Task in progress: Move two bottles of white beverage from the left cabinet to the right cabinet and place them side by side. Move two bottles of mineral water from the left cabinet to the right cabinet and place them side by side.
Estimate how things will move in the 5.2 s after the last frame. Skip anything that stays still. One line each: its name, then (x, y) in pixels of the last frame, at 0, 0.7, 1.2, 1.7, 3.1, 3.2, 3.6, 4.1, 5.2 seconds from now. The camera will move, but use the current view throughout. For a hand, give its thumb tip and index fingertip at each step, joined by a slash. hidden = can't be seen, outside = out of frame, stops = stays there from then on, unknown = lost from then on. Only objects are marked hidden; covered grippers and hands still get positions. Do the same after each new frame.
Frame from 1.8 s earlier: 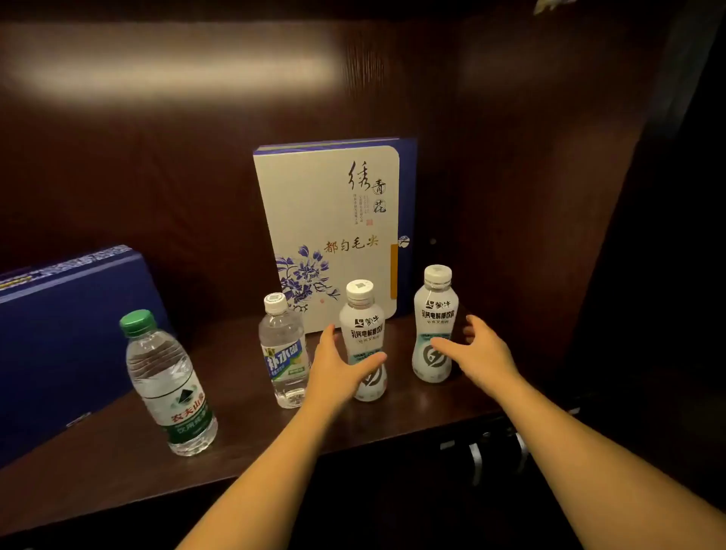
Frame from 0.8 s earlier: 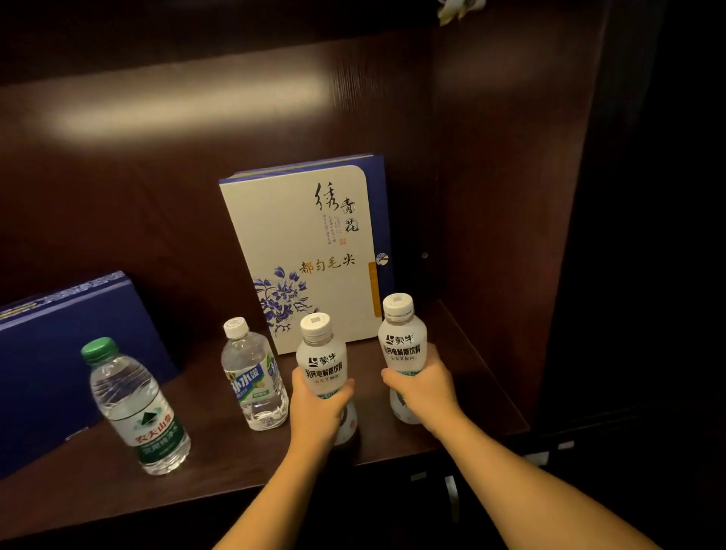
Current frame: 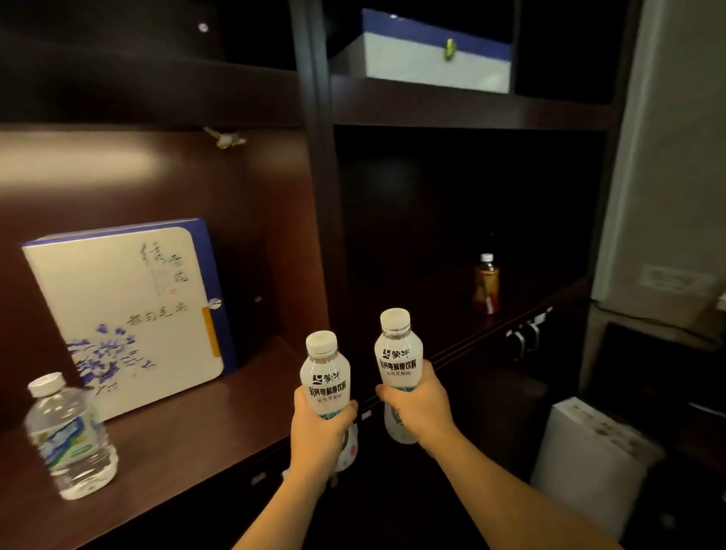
white beverage bottle: (329, 400) (434, 320) (432, 305) (428, 300) hidden hidden hidden hidden (432, 300)
white beverage bottle: (399, 374) (479, 311) (466, 294) (459, 291) hidden hidden hidden hidden (462, 291)
green-capped water bottle: outside outside outside outside outside outside outside outside (169, 456)
clear bottle with white cap and blue label: (70, 438) (70, 438) (70, 438) (70, 438) (70, 438) (70, 438) (70, 438) (54, 435) (280, 435)
left hand: (355, 406)/(326, 384) (453, 324)/(431, 312) (448, 309)/(428, 298) (446, 305)/(423, 295) outside outside outside outside (204, 447)/(158, 443)
right hand: (376, 389)/(397, 367) (465, 319)/(476, 308) (455, 302)/(463, 296) (449, 299)/(455, 296) (193, 425)/(198, 438) (155, 441)/(161, 448) (65, 453)/(87, 430) (16, 457)/(52, 418) (250, 452)/(278, 413)

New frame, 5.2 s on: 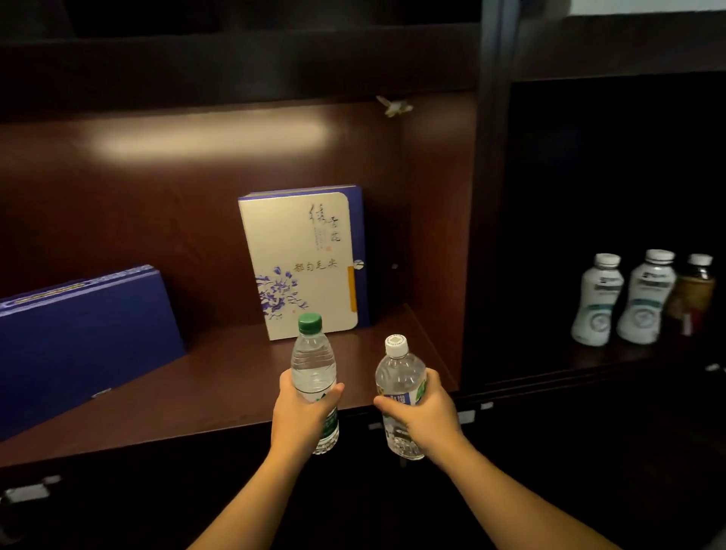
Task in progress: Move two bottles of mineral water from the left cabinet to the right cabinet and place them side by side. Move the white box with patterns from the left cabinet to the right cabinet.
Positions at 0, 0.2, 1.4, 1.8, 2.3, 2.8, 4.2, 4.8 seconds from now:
green-capped water bottle: (315, 383) (397, 378) (506, 309) stops
clear bottle with white cap and blue label: (403, 397) (477, 397) (549, 314) stops
left hand: (340, 385)/(309, 370) (423, 384)/(390, 365) (527, 315)/(494, 304) (529, 324)/(481, 308) (514, 341)/(488, 336) (300, 379)/(284, 374) (289, 339)/(276, 325) (288, 351)/(271, 335)
right hand: (376, 402)/(404, 376) (451, 398)/(480, 373) (535, 312)/(551, 302) (534, 318)/(547, 303) (540, 326)/(549, 324) (420, 358)/(437, 345) (350, 325)/(354, 309) (356, 334)/(361, 322)

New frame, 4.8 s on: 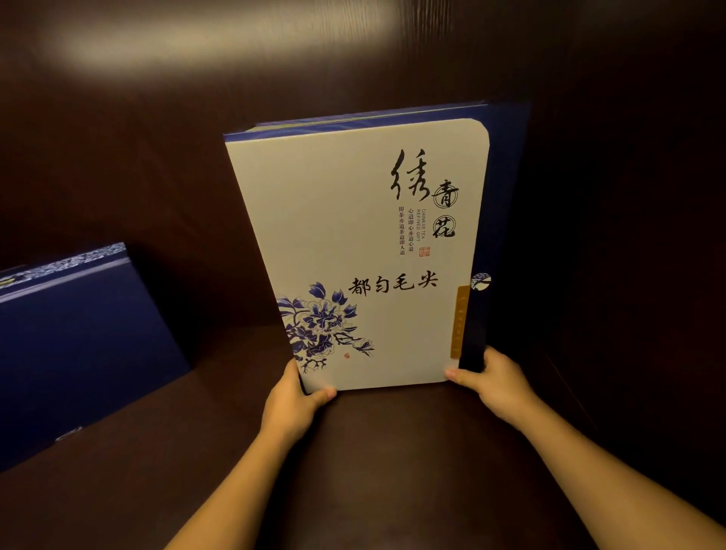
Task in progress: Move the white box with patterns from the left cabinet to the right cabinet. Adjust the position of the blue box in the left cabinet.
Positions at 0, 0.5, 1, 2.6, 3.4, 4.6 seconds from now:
white box with blue flowers: (372, 253) (388, 294) (403, 341) (414, 354) stops
blue gift box: (79, 349) (79, 349) (79, 349) (79, 349) (55, 373) outside
left hand: (334, 390)/(309, 357) (332, 458)/(305, 417) (334, 523)/(305, 472) outside outside outside
right hand: (444, 373)/(451, 347) (470, 439)/(480, 411) (497, 502)/(509, 450) outside (98, 374)/(174, 341) (89, 405)/(35, 429)

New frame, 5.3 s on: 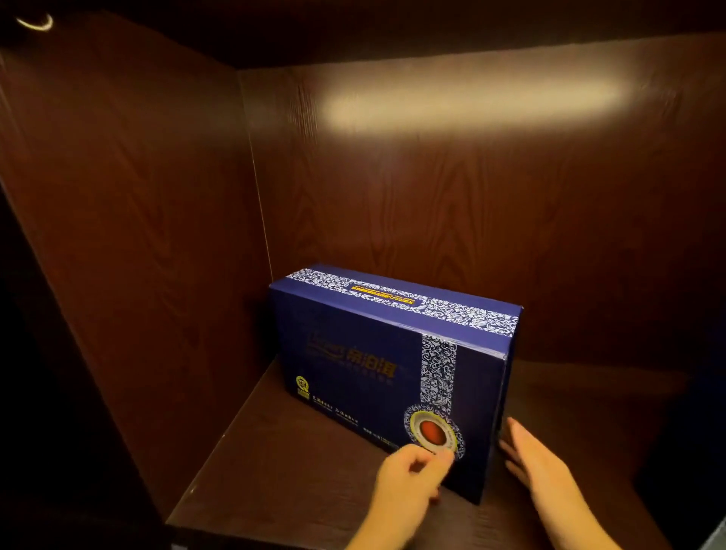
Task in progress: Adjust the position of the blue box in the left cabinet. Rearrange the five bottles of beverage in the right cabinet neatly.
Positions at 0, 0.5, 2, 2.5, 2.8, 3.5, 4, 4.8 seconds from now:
blue gift box: (391, 374) (391, 371) (383, 416) (380, 416) (412, 430) hidden hidden hidden
left hand: (454, 457)/(439, 476) (312, 403)/(276, 370) (282, 485)/(255, 468) (280, 495)/(252, 468) unknown
right hand: (508, 428)/(499, 418) (443, 480)/(496, 422) (521, 521)/(534, 503) (523, 522)/(536, 501) outside/(638, 549) unknown

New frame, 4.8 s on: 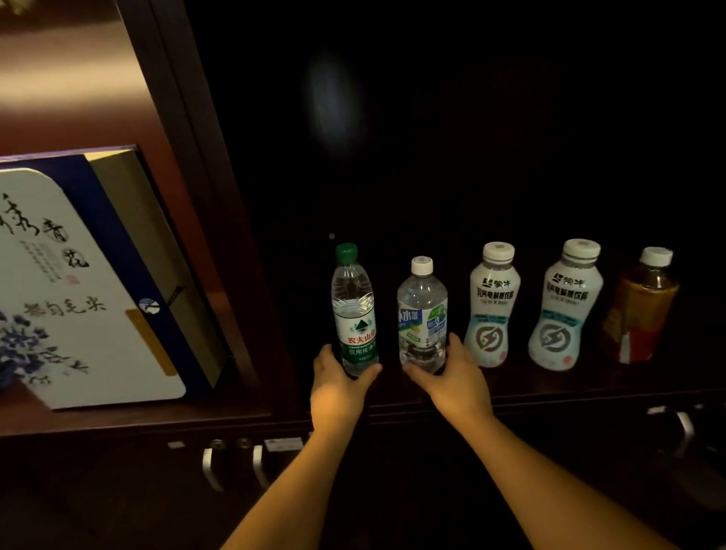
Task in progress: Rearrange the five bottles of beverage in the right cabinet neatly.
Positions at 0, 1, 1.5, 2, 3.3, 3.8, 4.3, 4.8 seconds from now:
left hand: (379, 366)/(326, 344) (378, 355)/(336, 346) (377, 355)/(338, 348) (377, 356)/(336, 350) (379, 356)/(336, 350) (381, 357)/(333, 347) (386, 357)/(339, 344) (390, 371)/(357, 335)
right hand: (404, 365)/(431, 340) (390, 362)/(444, 331) (401, 366)/(436, 344) (468, 349)/(504, 342) (526, 347)/(582, 344) (523, 349)/(574, 335) (528, 353)/(560, 342) (596, 327)/(660, 328)

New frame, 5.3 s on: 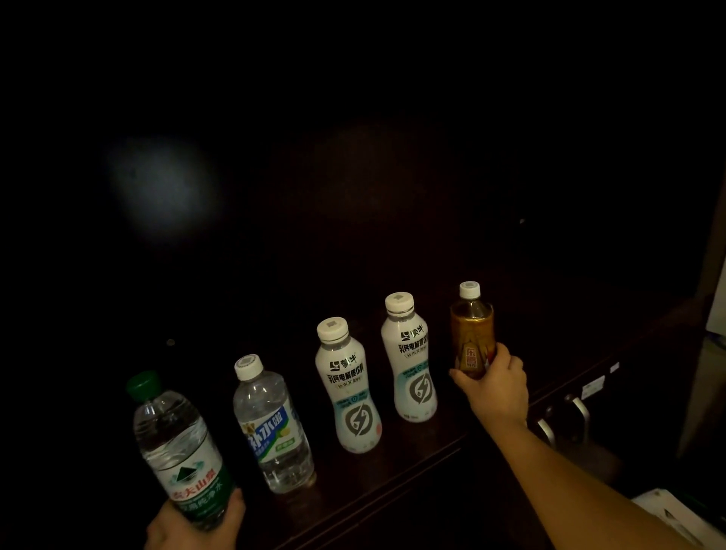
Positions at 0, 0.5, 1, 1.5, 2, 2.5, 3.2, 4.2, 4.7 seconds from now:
white beverage bottle: (347, 386) (347, 386) (347, 386) (347, 384) (331, 391) (317, 396) stops
white beverage bottle: (410, 358) (410, 358) (410, 358) (410, 358) (410, 358) (410, 358) (412, 354) (366, 378) (366, 384)
green-capped water bottle: (184, 452) (183, 452) (186, 445) (189, 445) (204, 445) (218, 438) (216, 438) (214, 438) hidden
left hand: (255, 497)/(202, 462) (252, 498)/(200, 476) (234, 492)/(179, 505) (233, 491)/(183, 500) (240, 499)/(195, 488) (250, 494)/(202, 476) (253, 483)/(200, 474) (252, 484)/(200, 475) unknown
right hand: (450, 371)/(497, 347) (453, 378)/(488, 356) (463, 375)/(508, 353) (341, 449)/(371, 393) (321, 454)/(341, 417) (305, 460)/(332, 414) (396, 410)/(423, 376) (348, 442)/(374, 408) (456, 374)/(500, 345)

